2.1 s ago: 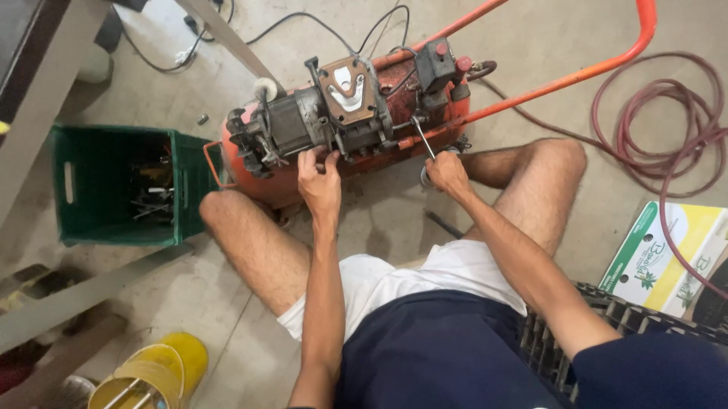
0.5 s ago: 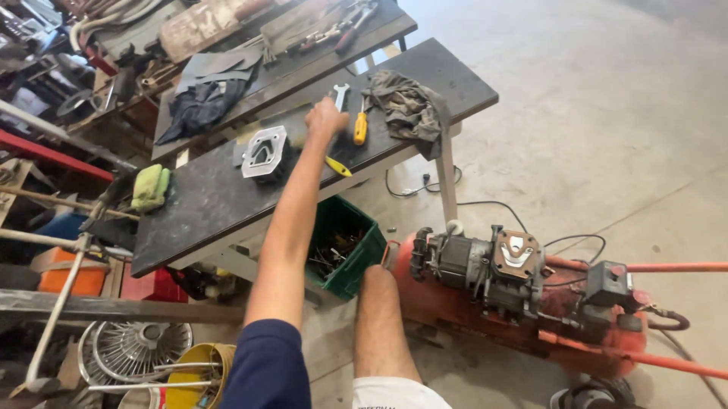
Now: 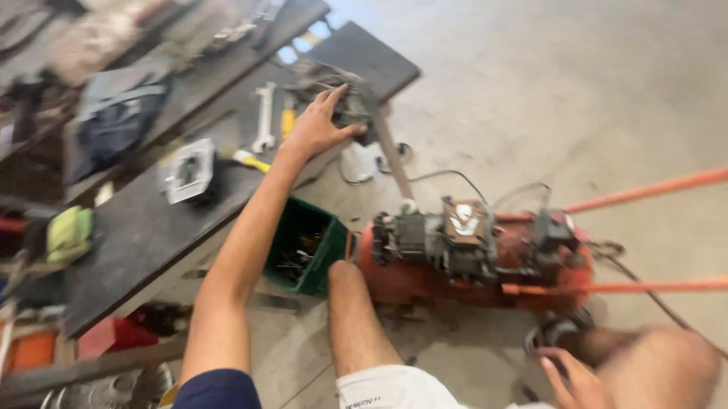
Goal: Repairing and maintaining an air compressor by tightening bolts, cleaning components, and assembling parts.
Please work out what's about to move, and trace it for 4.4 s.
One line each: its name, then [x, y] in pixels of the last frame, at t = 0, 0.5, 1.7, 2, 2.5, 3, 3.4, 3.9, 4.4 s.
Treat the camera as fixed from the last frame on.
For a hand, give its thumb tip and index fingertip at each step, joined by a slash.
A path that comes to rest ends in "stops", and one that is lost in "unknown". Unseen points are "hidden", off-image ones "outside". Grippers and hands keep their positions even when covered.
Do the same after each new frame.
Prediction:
dirty gray rag: [336, 97] hidden [449, 264] [452, 259] [451, 273] [455, 272] [457, 259] [457, 268] [453, 271]
right hand: [550, 369]/[546, 357] [553, 383]/[548, 370] [504, 324]/[499, 320] [500, 324]/[496, 319] [497, 322]/[492, 319] [497, 322]/[493, 319] stops

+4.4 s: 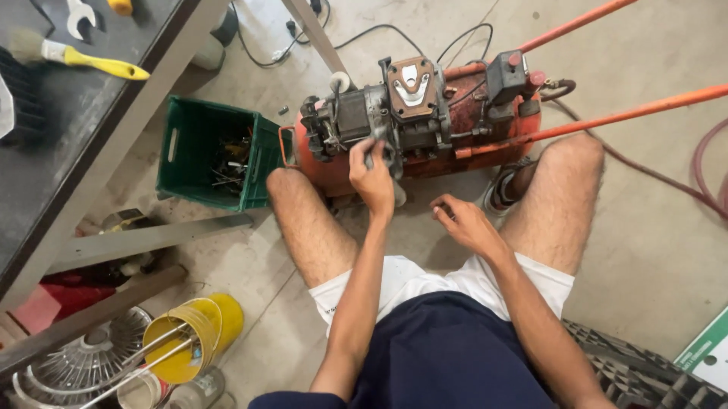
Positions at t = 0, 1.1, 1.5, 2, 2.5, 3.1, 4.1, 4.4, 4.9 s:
silver open-end wrench: [75, 6] [75, 6] [75, 6] [75, 6] [75, 6] [75, 6] [75, 6] outside outside
dirty gray rag: [390, 165] [402, 135] [404, 156] [398, 181] [395, 173] [397, 187] [189, 77] [178, 81] [157, 64]
left hand: [386, 144]/[379, 143] [386, 122]/[387, 118] [383, 147]/[386, 143] [389, 173]/[390, 170] [387, 147]/[383, 140] [374, 152]/[372, 151] outside/[91, 1] outside/[97, 4] outside
right hand: [438, 212]/[435, 208] [436, 217]/[436, 214] [434, 216]/[435, 215] [431, 217]/[431, 215] [433, 215]/[432, 211] [438, 216]/[441, 214] [451, 219]/[450, 213] stops

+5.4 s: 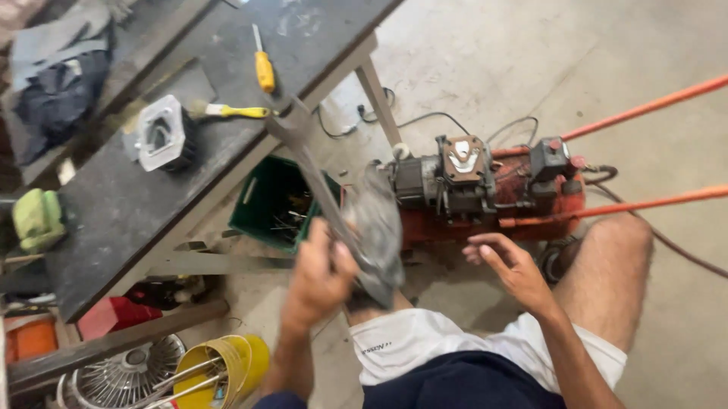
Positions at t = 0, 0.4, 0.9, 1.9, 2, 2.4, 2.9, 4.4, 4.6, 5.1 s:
silver open-end wrench: [322, 193] [492, 250] [519, 234] [508, 224] [508, 224] [511, 224] [514, 221] [512, 229] [514, 229] [531, 219]
dirty gray rag: [375, 233] [432, 234] stops
bent metal tube with socket end: hidden [434, 193] [434, 193] [429, 189] [428, 188] [426, 187] [424, 186] [419, 190] [419, 192] [424, 203]
left hand: [347, 248]/[346, 217] [482, 303]/[471, 303] [431, 214]/[419, 210] [427, 196]/[422, 195] [427, 196]/[423, 195] [425, 196]/[422, 195] [424, 197]/[422, 193] [417, 203]/[418, 197] [418, 205]/[420, 198] [421, 213]/[424, 207]
right hand: [484, 250]/[470, 242] [482, 251]/[467, 263] [515, 238]/[512, 246] [508, 229]/[511, 232] [507, 229]/[510, 234] [510, 229]/[513, 234] [512, 228]/[517, 235] [510, 220]/[517, 243] [512, 219]/[521, 240] [524, 215]/[530, 234]

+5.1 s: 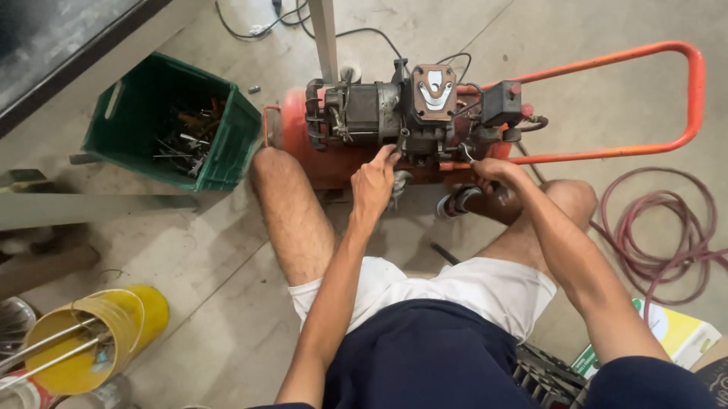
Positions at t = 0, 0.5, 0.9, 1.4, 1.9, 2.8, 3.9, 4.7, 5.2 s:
silver open-end wrench: [480, 168] [472, 169] [490, 133] [485, 105] [475, 92] outside outside stops
dirty gray rag: [398, 189] [398, 189] [398, 189] [398, 189] [398, 189] [374, 242] [391, 245] [459, 261] [513, 207]
bent metal tube with socket end: [402, 145] [391, 161] [391, 167] [387, 172] [387, 174] [394, 173] stops
left hand: [397, 157]/[397, 150] [387, 181]/[390, 171] [388, 185]/[390, 175] [385, 192]/[390, 180] [384, 196]/[392, 181] [406, 245]/[387, 231] [401, 236]/[395, 228] [479, 298]/[469, 262] [499, 291]/[500, 267]
right hand: [471, 162]/[473, 182] [471, 166]/[467, 172] [485, 124]/[472, 131] [483, 82]/[472, 109] [460, 96]/[468, 104] outside [495, 172]/[490, 161] [457, 259]/[445, 237] [537, 202]/[531, 181]

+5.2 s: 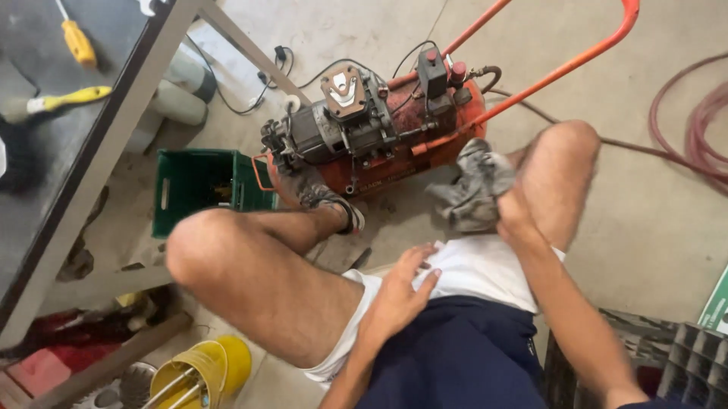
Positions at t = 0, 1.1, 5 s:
dirty gray rag: [475, 187] [386, 128] [410, 141]
left hand: [438, 275]/[438, 251] [467, 264]/[469, 257] unknown
right hand: [494, 175]/[486, 156] [389, 129]/[392, 126] [387, 108]/[402, 117]

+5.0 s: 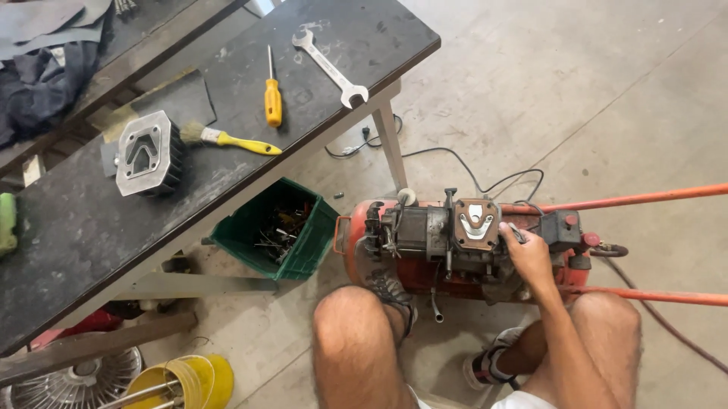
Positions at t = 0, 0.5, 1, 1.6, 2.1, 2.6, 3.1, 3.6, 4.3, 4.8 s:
dirty gray rag: [508, 267] [562, 252] [657, 309] [571, 254] [569, 278] [548, 270] [554, 263] [580, 264] [562, 260] [558, 269]
right hand: [500, 227]/[505, 236] [629, 238]/[597, 215] outside/[726, 298] [576, 233]/[592, 223] [590, 268]/[597, 257] [559, 250]/[559, 242] [562, 219]/[563, 215] [616, 235]/[621, 226] [578, 219]/[583, 208] [582, 244]/[584, 245]

